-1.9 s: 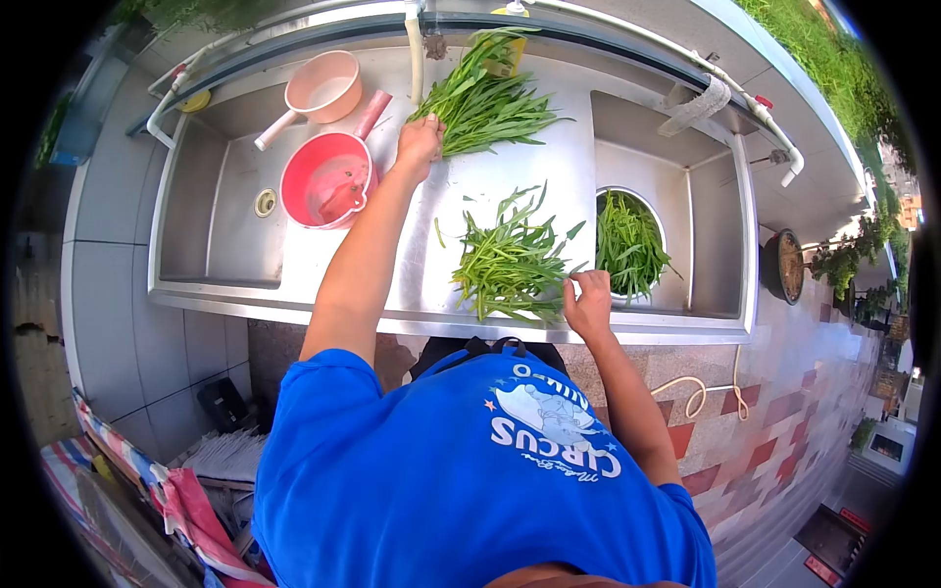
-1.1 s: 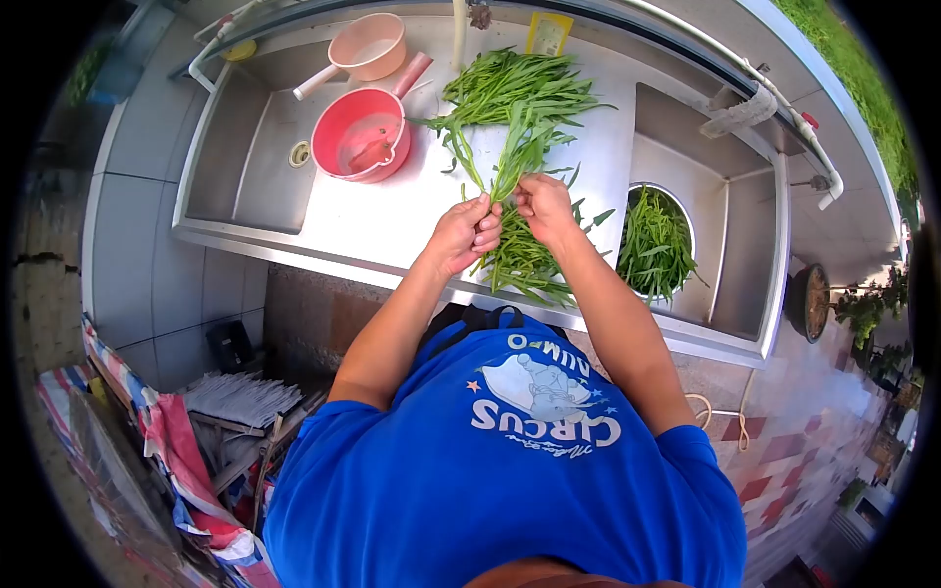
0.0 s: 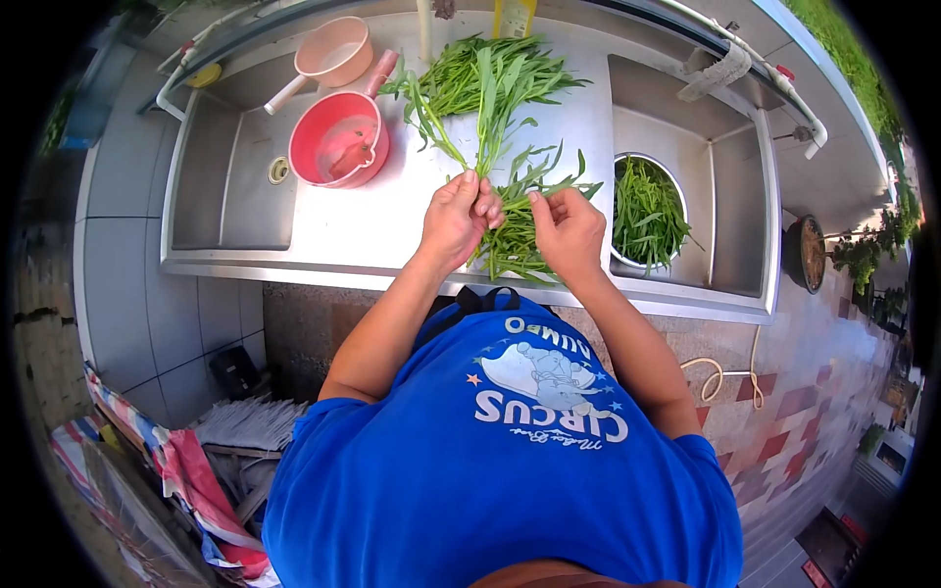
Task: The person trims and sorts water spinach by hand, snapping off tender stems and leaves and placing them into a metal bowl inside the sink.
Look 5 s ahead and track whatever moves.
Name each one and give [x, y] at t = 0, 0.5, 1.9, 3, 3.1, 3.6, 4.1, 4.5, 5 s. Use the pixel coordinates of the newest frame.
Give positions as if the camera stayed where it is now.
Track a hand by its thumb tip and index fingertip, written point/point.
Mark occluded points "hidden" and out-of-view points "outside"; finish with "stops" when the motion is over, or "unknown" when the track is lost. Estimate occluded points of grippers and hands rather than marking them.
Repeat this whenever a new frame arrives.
bunch of water spinach: [485, 132] [476, 135] [470, 157] [496, 147] [497, 143] [512, 158] [503, 182] [560, 214] [652, 248]
left hand: [469, 170]/[487, 189] [452, 172]/[469, 199] [459, 182]/[471, 207] [482, 190]/[478, 213] [476, 189]/[471, 211] [470, 190]/[460, 203] [474, 197]/[463, 211] [496, 208]/[485, 217] [473, 128]/[453, 112]
right hand: [534, 200]/[544, 198] [498, 224]/[504, 220] [556, 152]/[553, 153] [528, 166]/[527, 172] [552, 147]/[548, 161] [531, 154]/[528, 149] [516, 189]/[513, 183] [561, 177]/[556, 180] [685, 196]/[675, 198]

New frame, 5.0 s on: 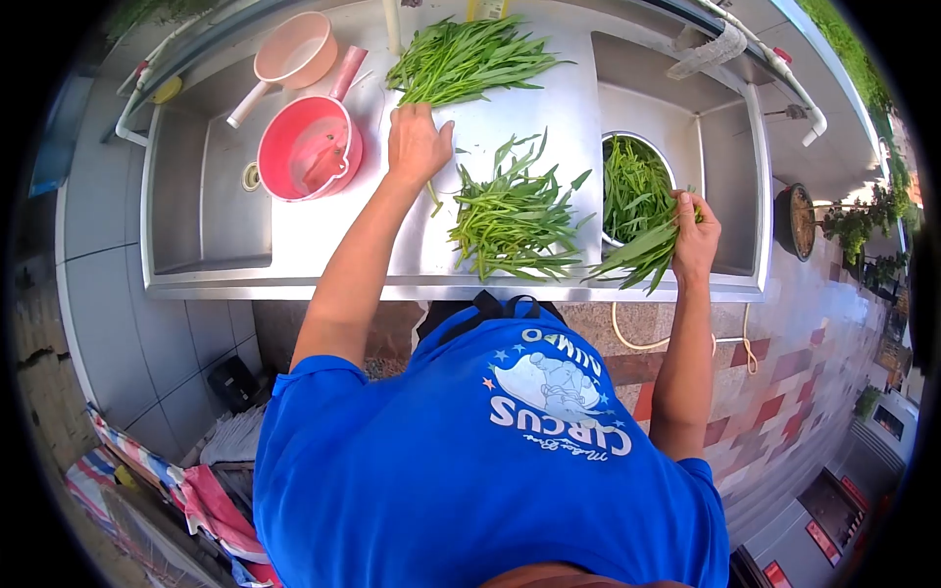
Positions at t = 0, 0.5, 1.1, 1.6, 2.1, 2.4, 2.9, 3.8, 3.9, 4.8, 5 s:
bunch of water spinach: [647, 247] [686, 247] [635, 196] hidden hidden hidden hidden hidden hidden hidden hidden
bunch of water spinach: hidden [465, 62] [469, 70] [479, 44] [499, 72] [533, 105] [545, 124] [570, 149] [570, 151] [563, 142] [568, 140]
left hand: [451, 127]/[428, 110] [417, 92]/[407, 88] [432, 108]/[434, 109] [456, 96]/[465, 107] [470, 154]/[485, 174] [495, 197]/[509, 218] [504, 223]/[520, 236] [536, 239]/[552, 251] [534, 240]/[552, 251] [534, 237]/[536, 250] [532, 236]/[535, 249]
right hand: [682, 194]/[671, 194] [736, 207]/[724, 208] [655, 175]/[657, 176] [654, 209]/[650, 215] [638, 172]/[639, 166] [596, 170]/[590, 149] [592, 227]/[597, 214] [605, 231]/[608, 232] [623, 211]/[627, 214] [584, 238]/[590, 238] [614, 211]/[619, 209]

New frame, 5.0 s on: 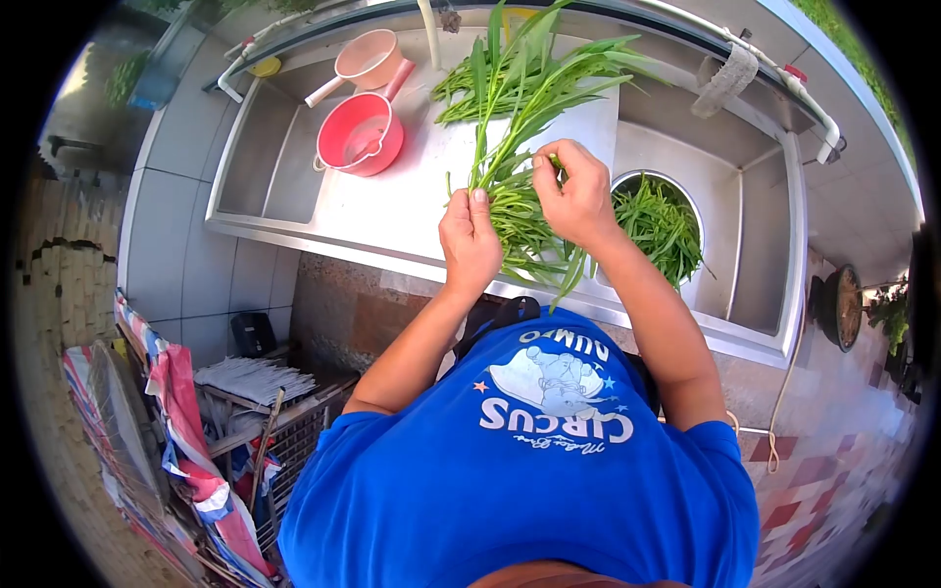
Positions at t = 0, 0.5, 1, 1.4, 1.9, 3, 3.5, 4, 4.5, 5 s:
bunch of water spinach: [515, 115] [517, 121] [510, 120] [518, 112] [565, 140] [521, 144] [527, 167] [525, 192] [579, 218] [670, 225]
left hand: [477, 191]/[485, 208] [484, 199]/[486, 215] [479, 188]/[484, 204] [481, 184]/[481, 197] [482, 189]/[478, 196] [447, 179]/[454, 203] [473, 187]/[469, 210] [485, 187]/[479, 204] [499, 187]/[492, 207] [492, 224]/[484, 201]
right hand: [539, 162]/[545, 162] [521, 189]/[513, 177] [513, 181]/[519, 177] [531, 131]/[543, 125] [500, 185]/[501, 174] [542, 158]/[551, 152] [521, 181]/[512, 171] [528, 200]/[525, 197] [554, 187]/[559, 188] [703, 169]/[690, 171]

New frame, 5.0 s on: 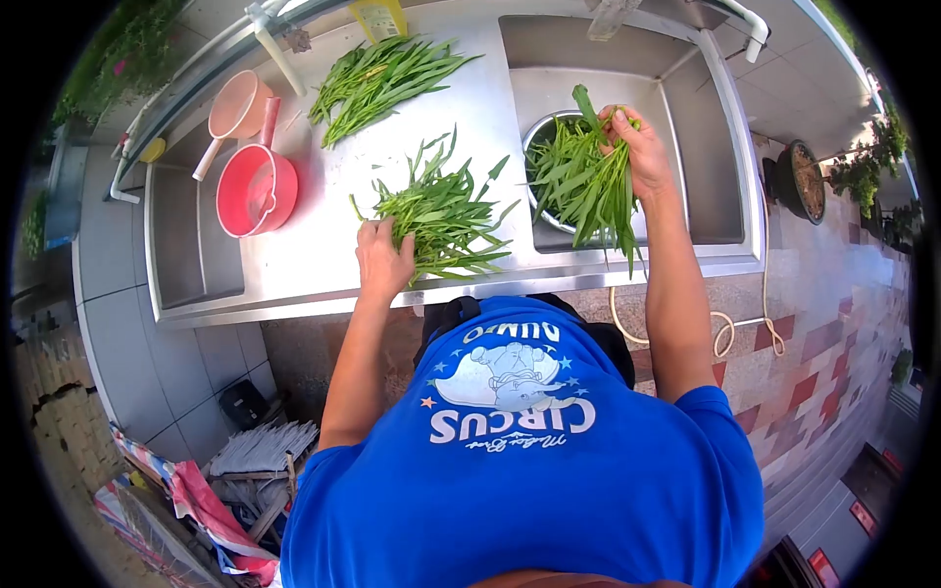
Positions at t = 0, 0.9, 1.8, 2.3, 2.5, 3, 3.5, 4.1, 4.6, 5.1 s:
bunch of water spinach: [595, 176] [581, 170] [574, 160] [574, 160] [574, 160] hidden hidden hidden hidden hidden
bunch of water spinach: hidden [377, 87] [366, 88] [348, 83] [325, 88] [368, 110] [374, 129] [357, 135] [359, 157] [370, 156]
left hand: [407, 238]/[391, 218] [344, 151]/[337, 140] [336, 133]/[331, 137] [319, 137]/[329, 139] [312, 156]/[328, 156] [343, 206]/[372, 203] [341, 226]/[365, 236] [343, 238]/[367, 248] [353, 251]/[380, 265] [356, 248]/[381, 265]
right hand: [615, 109]/[601, 114] [618, 133]/[615, 143] [573, 164]/[590, 148] [574, 177]/[583, 175] [561, 176]/[566, 174] [418, 192]/[407, 184] [412, 214]/[408, 209] [428, 208]/[435, 204] [386, 249]/[386, 239] [384, 188]/[392, 195]

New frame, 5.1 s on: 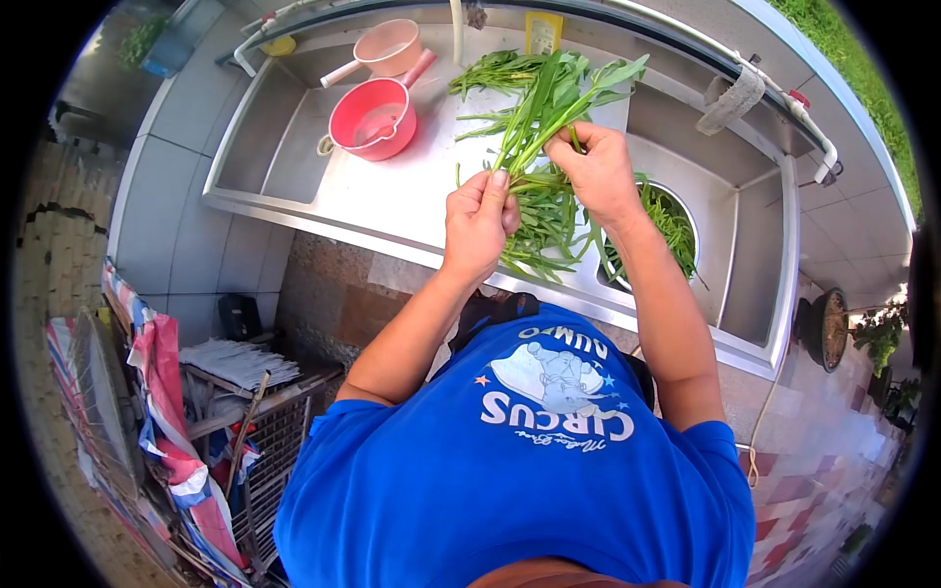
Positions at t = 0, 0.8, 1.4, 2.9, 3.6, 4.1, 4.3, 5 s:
bunch of water spinach: [544, 115] [562, 120] [559, 122] [548, 106] [572, 114] [538, 114] [545, 114] [545, 104]
left hand: [501, 173]/[511, 197] [522, 166]/[536, 183] [509, 162]/[521, 180] [498, 144]/[505, 160] [526, 152]/[534, 173] [489, 163]/[497, 168] [496, 164]/[501, 169] [498, 154]/[511, 158]
right hand: [546, 140]/[545, 150] [552, 180]/[553, 175] [620, 133]/[608, 140] [582, 166]/[585, 154] [604, 159]/[608, 156] [649, 135]/[650, 129] [589, 144]/[590, 134] [550, 166]/[560, 162]

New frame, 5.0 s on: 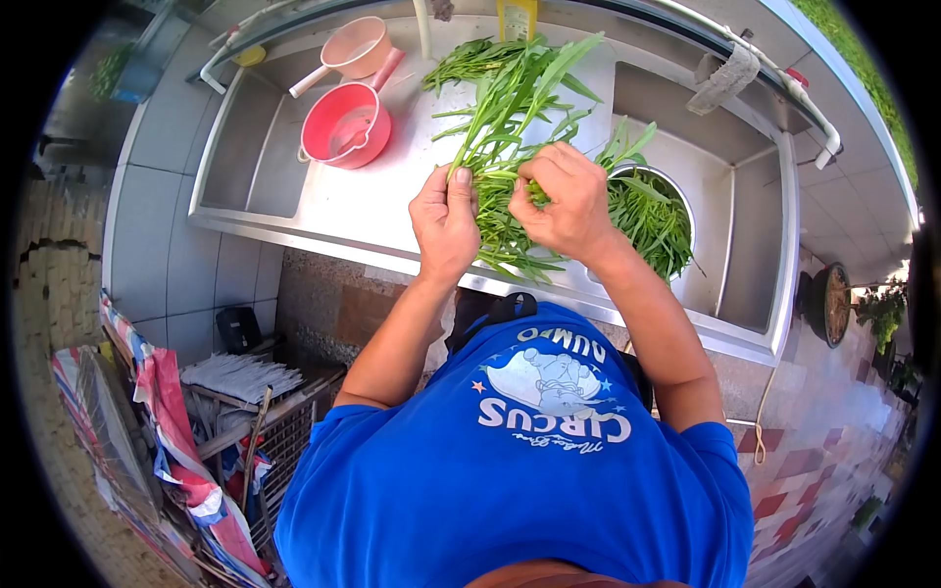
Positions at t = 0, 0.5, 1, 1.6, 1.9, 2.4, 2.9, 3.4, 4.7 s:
bunch of water spinach: [512, 110] [508, 112] [529, 125] [537, 123] [537, 127] [522, 156] [515, 153] [521, 149] [538, 172]
left hand: [464, 170]/[480, 172] [465, 172]/[476, 175] [476, 185]/[483, 186] [493, 176]/[498, 175] [494, 183]/[496, 174] [479, 204]/[481, 186] [471, 204]/[475, 187] [471, 207]/[477, 188] [515, 204]/[518, 195]
right hand: [522, 181]/[532, 176] [550, 142]/[557, 143] [513, 185]/[520, 179] [528, 168]/[527, 169] [569, 160]/[565, 157] [595, 152]/[600, 152] [554, 154]/[561, 150] [542, 149]/[546, 144] [571, 171]/[569, 175]

